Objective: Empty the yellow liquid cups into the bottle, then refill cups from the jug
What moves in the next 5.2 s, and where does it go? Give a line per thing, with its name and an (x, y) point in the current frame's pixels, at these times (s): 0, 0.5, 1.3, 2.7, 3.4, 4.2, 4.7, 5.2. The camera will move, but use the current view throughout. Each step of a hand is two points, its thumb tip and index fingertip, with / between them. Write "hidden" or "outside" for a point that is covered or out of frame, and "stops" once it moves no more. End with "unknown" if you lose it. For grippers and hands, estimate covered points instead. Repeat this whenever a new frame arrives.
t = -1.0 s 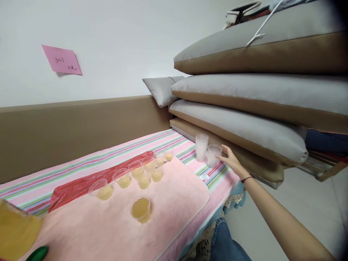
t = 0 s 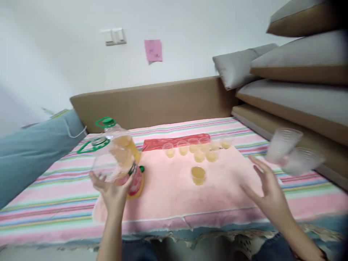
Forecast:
clear plastic cup: (198, 175) (198, 175) (198, 175) (196, 179) (155, 154) (107, 149) (106, 149) (104, 148)
left hand: (133, 178)/(87, 173) (117, 189)/(77, 179) (113, 191)/(70, 184) (126, 180)/(85, 178) (126, 180)/(84, 179) (119, 187)/(86, 181) stops
right hand: (242, 181)/(252, 159) (185, 217)/(178, 201) (187, 207)/(183, 213) (191, 180)/(198, 169) (147, 156)/(154, 140) (92, 154)/(105, 137) (92, 154)/(100, 139) (91, 155)/(98, 140)

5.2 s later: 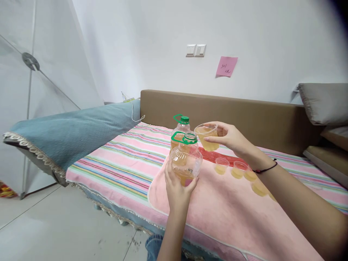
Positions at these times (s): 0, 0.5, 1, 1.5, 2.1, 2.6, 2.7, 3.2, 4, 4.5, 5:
clear plastic cup: (208, 136) (208, 135) (208, 134) (209, 132) (210, 130) (209, 129) (209, 129) (208, 127) (205, 124) (201, 122) (191, 125)
left hand: (195, 177)/(171, 159) (195, 177)/(171, 159) (195, 177)/(171, 159) (195, 177)/(171, 159) (194, 178)/(171, 159) (195, 177)/(171, 159) (195, 177)/(171, 159) (195, 178)/(171, 159) (176, 167)/(163, 160) (150, 172)/(157, 169) (152, 172)/(158, 169)
right hand: (203, 138)/(202, 127) (203, 138)/(200, 127) (203, 137)/(200, 127) (203, 136)/(200, 126) (203, 136)/(198, 127) (201, 133)/(198, 127) (202, 134)/(198, 127) (201, 133)/(197, 127) (198, 134)/(194, 129) (198, 135)/(191, 128) (189, 129)/(178, 129)

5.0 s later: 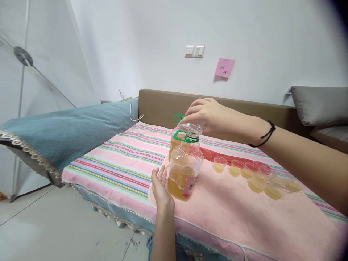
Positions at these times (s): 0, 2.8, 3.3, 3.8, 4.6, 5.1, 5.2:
clear plastic cup: (194, 123) outside hidden hidden hidden hidden hidden
clear plastic cup: (274, 191) (274, 191) (274, 184) (295, 197) (317, 204) (289, 203) (288, 203)
clear plastic cup: (257, 184) (257, 184) (257, 184) (257, 184) (260, 181) (266, 203) (268, 205)
right hand: (191, 128)/(181, 127) outside (279, 186)/(283, 179) (304, 195)/(312, 192) (344, 205)/(341, 197) (303, 210)/(304, 196) (300, 211)/(300, 196)

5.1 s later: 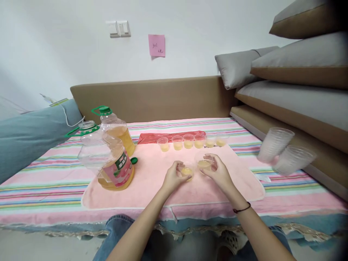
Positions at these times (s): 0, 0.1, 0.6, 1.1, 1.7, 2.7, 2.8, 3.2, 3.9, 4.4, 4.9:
clear plastic cup: (204, 164) (203, 164) (201, 163) (199, 160) (198, 161) (196, 163) (194, 163) (192, 162) (200, 162) (203, 163) (204, 163)
clear plastic cup: (164, 144) (164, 144) (164, 144) (164, 145) (163, 147) (167, 166) (167, 165) (170, 165) (176, 162) (179, 163) (180, 163)
left hand: (191, 177)/(184, 165) (191, 177)/(184, 165) (181, 177)/(179, 162) (168, 148)/(157, 141) (167, 146)/(160, 141) (174, 167)/(166, 155) (174, 167)/(166, 155) (175, 171)/(170, 155) (178, 167)/(177, 152) (178, 167)/(182, 153) (178, 167)/(183, 152)
right hand: (201, 168)/(206, 156) (201, 169)/(204, 156) (202, 167)/(200, 155) (201, 165)/(197, 153) (202, 166)/(197, 154) (201, 163)/(191, 156) (198, 162)/(189, 157) (195, 162)/(187, 159) (205, 163)/(199, 153) (207, 163)/(202, 151) (207, 163)/(202, 151)

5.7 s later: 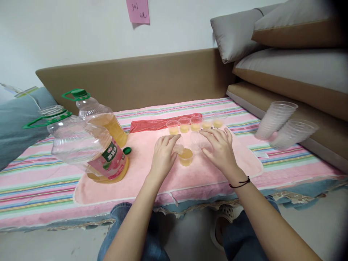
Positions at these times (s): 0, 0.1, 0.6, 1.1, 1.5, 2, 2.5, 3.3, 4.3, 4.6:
clear plastic cup: (202, 146) (202, 146) (202, 146) (203, 146) (204, 146) (206, 142) (205, 142) (197, 137) (218, 137) (323, 95)
clear plastic cup: (176, 148) (176, 148) (176, 147) (177, 146) (178, 145) (181, 145) (178, 145) (186, 147) (212, 143) (315, 103)
left hand: (173, 152)/(181, 136) (173, 152)/(181, 136) (175, 150)/(182, 135) (176, 149)/(185, 137) (177, 147)/(187, 138) (185, 151)/(196, 147) (180, 148)/(182, 133) (191, 161)/(185, 141) (181, 153)/(172, 128) (165, 139)/(160, 128)
right hand: (206, 146)/(199, 133) (206, 146)/(199, 133) (206, 145)/(200, 133) (206, 145)/(200, 133) (207, 144)/(202, 132) (209, 143)/(205, 130) (209, 143)/(205, 130) (197, 146)/(189, 128) (233, 139)/(245, 104) (333, 90)/outside

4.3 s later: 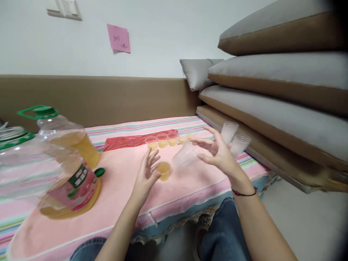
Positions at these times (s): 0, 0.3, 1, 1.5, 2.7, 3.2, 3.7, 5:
clear plastic cup: (188, 154) (247, 122) (242, 136) hidden hidden hidden hidden hidden
clear plastic cup: (183, 159) (245, 127) (239, 140) hidden hidden hidden hidden hidden
left hand: (159, 170)/(151, 147) (144, 158)/(140, 147) (140, 157)/(136, 148) (157, 172)/(146, 155) (167, 175)/(157, 163) (171, 176)/(160, 163) (171, 179)/(160, 163) (169, 184)/(157, 164)
right hand: (197, 155)/(203, 128) (250, 120)/(261, 101) (242, 135)/(244, 123) (231, 130)/(234, 118) (188, 134)/(193, 128) (189, 134)/(189, 127) (189, 134)/(185, 126) (188, 133)/(182, 128)

